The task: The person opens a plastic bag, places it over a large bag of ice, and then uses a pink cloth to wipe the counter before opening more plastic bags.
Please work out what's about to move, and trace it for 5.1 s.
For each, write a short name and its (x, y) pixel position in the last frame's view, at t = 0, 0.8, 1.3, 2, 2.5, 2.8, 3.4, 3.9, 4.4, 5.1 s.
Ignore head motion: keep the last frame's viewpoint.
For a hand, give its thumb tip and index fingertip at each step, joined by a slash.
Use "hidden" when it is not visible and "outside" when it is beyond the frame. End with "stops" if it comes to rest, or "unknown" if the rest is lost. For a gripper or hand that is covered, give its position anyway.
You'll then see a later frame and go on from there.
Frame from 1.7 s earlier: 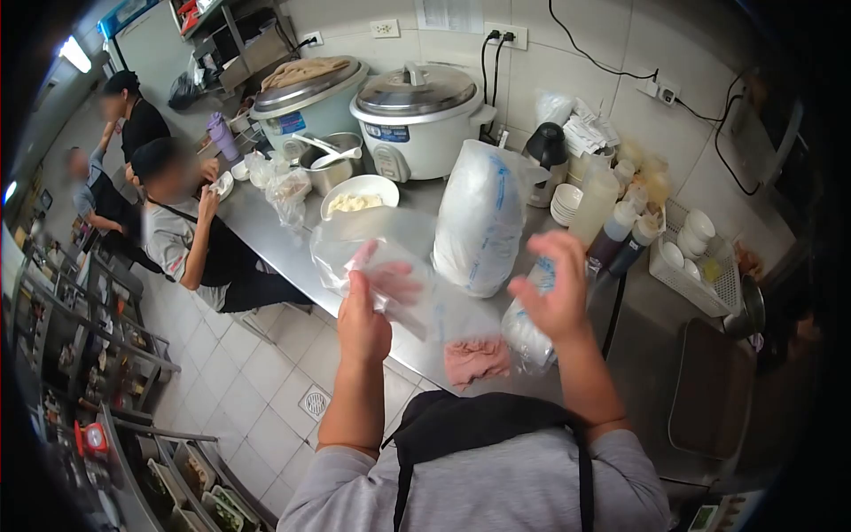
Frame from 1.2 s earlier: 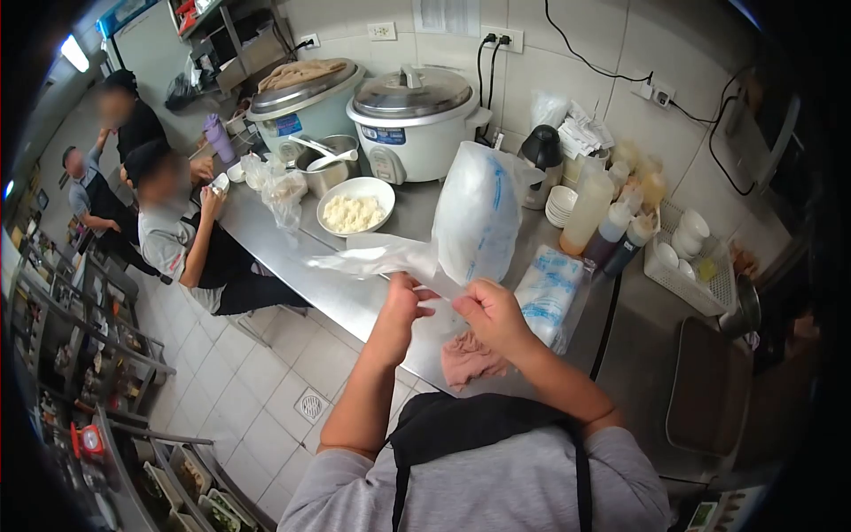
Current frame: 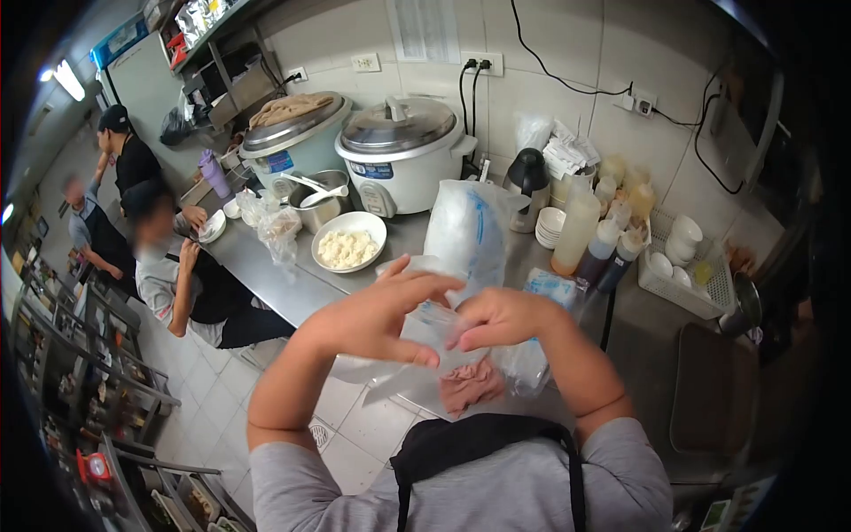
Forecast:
clear plastic bag: (406, 339) (441, 185) (418, 192) (471, 228) (465, 246) (465, 243) (454, 245) (424, 228) (395, 228) (395, 237)
large filled white plastic bag: (465, 237) (465, 237) (465, 237) (465, 237) (465, 237) (465, 237) (465, 237) (447, 250) (430, 245) (432, 249)
left hand: (440, 351)/(448, 300) (415, 218)/(419, 222) (404, 232)/(413, 233) (424, 293)/(436, 295) (427, 292)/(437, 285) (421, 292)/(431, 290) (432, 301)/(435, 295) (418, 294)/(427, 294) (413, 277)/(415, 282) (408, 270)/(416, 275)
right hand: (466, 342)/(457, 340) (493, 191)/(483, 200) (477, 219)/(470, 225) (503, 253)/(496, 255) (500, 284)/(490, 282) (501, 280)/(494, 279) (500, 282)/(496, 278) (429, 208)/(440, 201) (439, 200)/(451, 197) (453, 199)/(457, 193)

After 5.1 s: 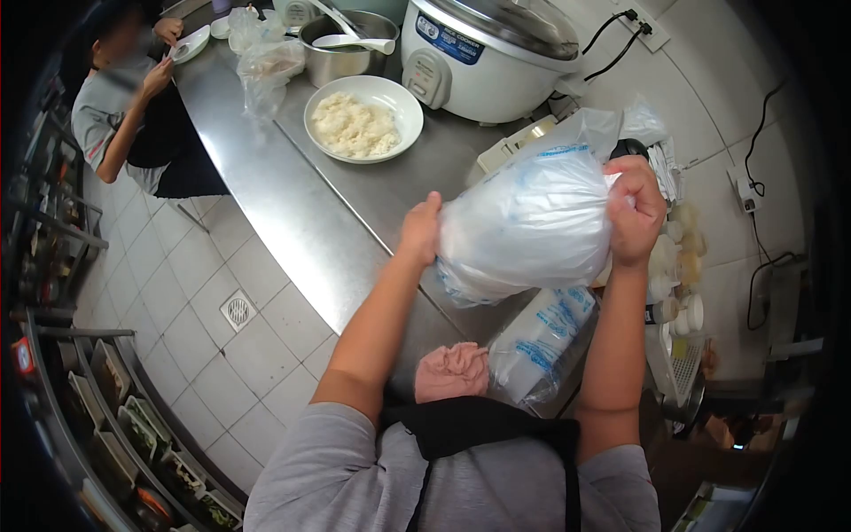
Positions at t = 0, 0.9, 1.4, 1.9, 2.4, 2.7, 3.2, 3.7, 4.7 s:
clear plastic bag: (529, 223) (526, 235) (536, 244) (560, 246) stops
large filled white plastic bag: (525, 229) (525, 242) (531, 247) (549, 249) stops
pink cloth: (451, 372) (451, 372) (451, 372) (457, 371) (456, 386) (456, 396) stops
blue-printed pack of plastic bags: (541, 343) (541, 343) (541, 343) (541, 343) (546, 334) (551, 338) (563, 380) (569, 368) (567, 357)
clear plastic bag: hidden hidden hidden hidden hidden hidden (513, 384) (468, 341) (439, 312)
left hand: (434, 196)/(441, 207) (444, 204)/(444, 212) (445, 231)/(436, 231) (446, 386)/(455, 368) (481, 402)/(488, 390) (497, 416)/(523, 395) (508, 379)/(503, 365) (358, 326)/(403, 316) (358, 321)/(401, 318)
right hand: (609, 193)/(619, 189) (608, 198)/(621, 206) (611, 220)/(619, 192) (460, 392)/(466, 381) (519, 394)/(526, 387) (525, 398)/(529, 396) (488, 444)/(504, 432) (476, 419)/(490, 373) (521, 377)/(509, 374)

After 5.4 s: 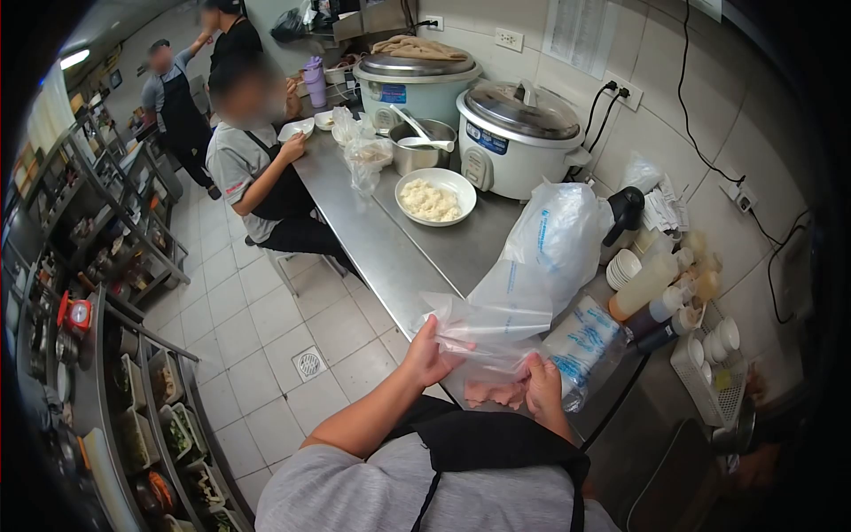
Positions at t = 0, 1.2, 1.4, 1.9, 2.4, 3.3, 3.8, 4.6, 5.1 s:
clear plastic bag: (488, 339) (472, 335) (462, 313) (461, 324) (511, 357) (535, 196) (540, 249) (534, 239) (536, 249)
left hand: (431, 313)/(465, 317) (474, 312)/(474, 332) (461, 303)/(461, 322) (430, 279)/(431, 254) (493, 324)/(487, 326) (515, 233)/(534, 234) (501, 268)/(511, 268) (492, 264)/(499, 263) (482, 246)/(488, 251)
right hand: (529, 358)/(523, 354) (510, 384)/(536, 344) (485, 377)/(496, 334) (531, 333)/(529, 320) (638, 298)/(625, 303) (583, 251)/(569, 245) (564, 278)/(560, 272) (533, 188)/(549, 185) (547, 208)/(563, 209)

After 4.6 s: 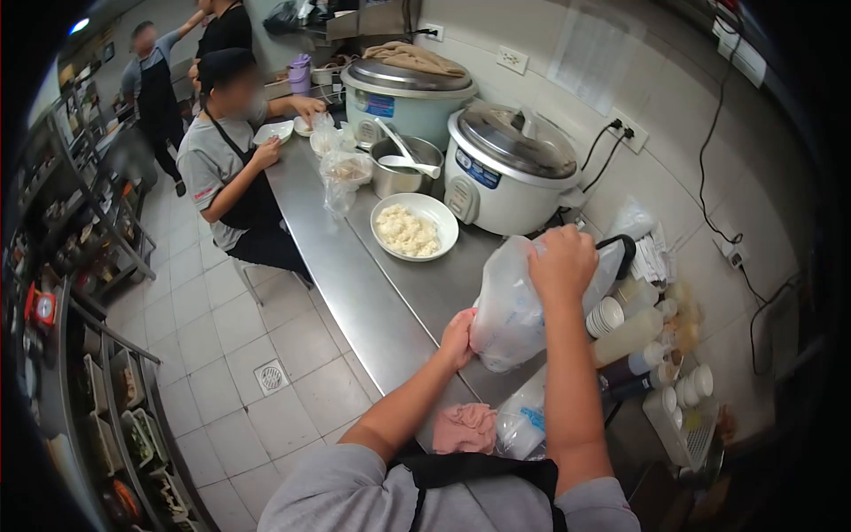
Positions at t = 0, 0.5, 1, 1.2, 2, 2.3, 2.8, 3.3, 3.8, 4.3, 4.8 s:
clear plastic bag: (521, 295) (521, 303) (533, 314) (534, 313) (514, 307) (522, 304) (518, 303) (536, 301) (522, 308) stops
left hand: (471, 312)/(479, 311) (461, 289)/(468, 295) (475, 321)/(469, 324) (480, 335)/(469, 334) (452, 292)/(461, 304) (461, 315)/(458, 319) (444, 298)/(465, 308) (458, 316)/(460, 322) (465, 339)/(463, 341) (474, 335)/(472, 339) (474, 340)/(469, 344)
right hand: (531, 246)/(549, 244) (546, 274)/(563, 276) (556, 272)/(564, 277) (560, 268)/(576, 244) (548, 277)/(558, 282) (560, 262)/(566, 261) (552, 270)/(559, 263) (569, 281)/(580, 271) (548, 262)/(566, 263) (559, 283)/(569, 282) (564, 288)/(573, 286)

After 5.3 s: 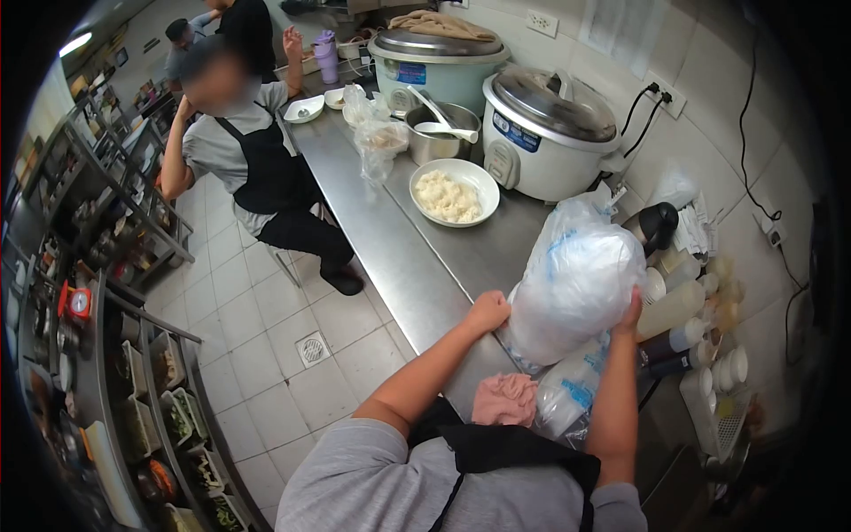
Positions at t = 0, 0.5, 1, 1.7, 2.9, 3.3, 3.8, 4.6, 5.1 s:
blue-printed pack of plastic bags: (572, 392) (572, 392) (572, 392) (572, 392) (599, 395) (601, 381) stops
clear plastic bag: hidden hidden hidden hidden hidden (535, 401) (437, 360) (478, 380) (496, 372)
left hand: (508, 306)/(502, 309) (547, 338)/(537, 271) (521, 345)/(511, 297) (503, 396)/(503, 390) (543, 424)/(543, 417) (521, 346)/(518, 352) (391, 280)/(399, 288) (477, 337)/(466, 334) (455, 327)/(454, 333)
right hand: (630, 287)/(625, 264) (552, 330)/(570, 312) (568, 347)/(575, 335) (522, 415)/(526, 408) (536, 432)/(571, 408) (555, 420)/(594, 395) (499, 419)/(501, 403) (488, 393)/(519, 367) (554, 367)/(546, 374)

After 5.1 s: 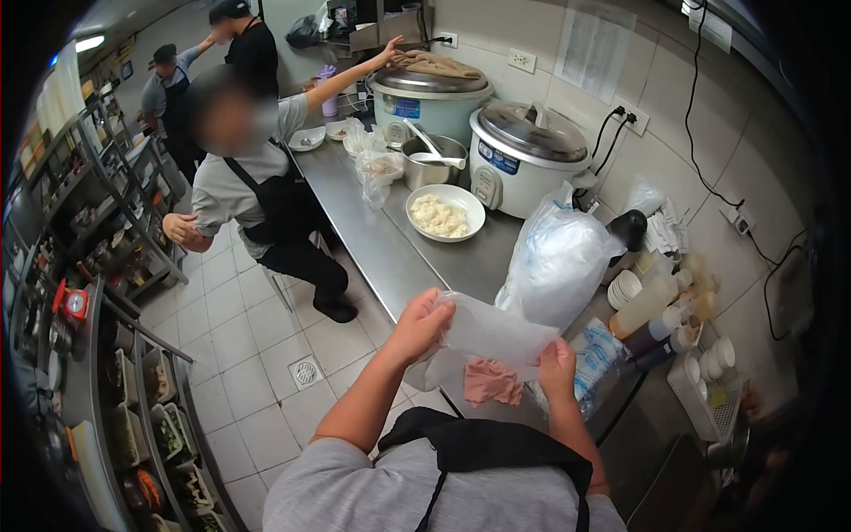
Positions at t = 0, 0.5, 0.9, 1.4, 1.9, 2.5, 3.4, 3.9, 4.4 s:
clear plastic bag: (489, 343) (487, 355) (492, 335) (435, 295) (436, 302) (455, 336) (466, 345) (548, 395) (522, 383)
left hand: (453, 301)/(452, 308) (457, 344)/(487, 340) (505, 392)/(518, 370) (478, 319)/(484, 286) (452, 323)/(486, 316) (462, 319)/(489, 321) (505, 334)/(513, 328) (527, 396)/(521, 403) (513, 300)/(511, 312)
right hand: (540, 339)/(534, 349) (553, 323)/(552, 341) (554, 326)/(571, 294) (538, 357)/(503, 352) (534, 359)/(522, 351) (540, 355)/(527, 349) (576, 355)/(567, 352) (642, 329)/(632, 327) (593, 348)/(589, 358)

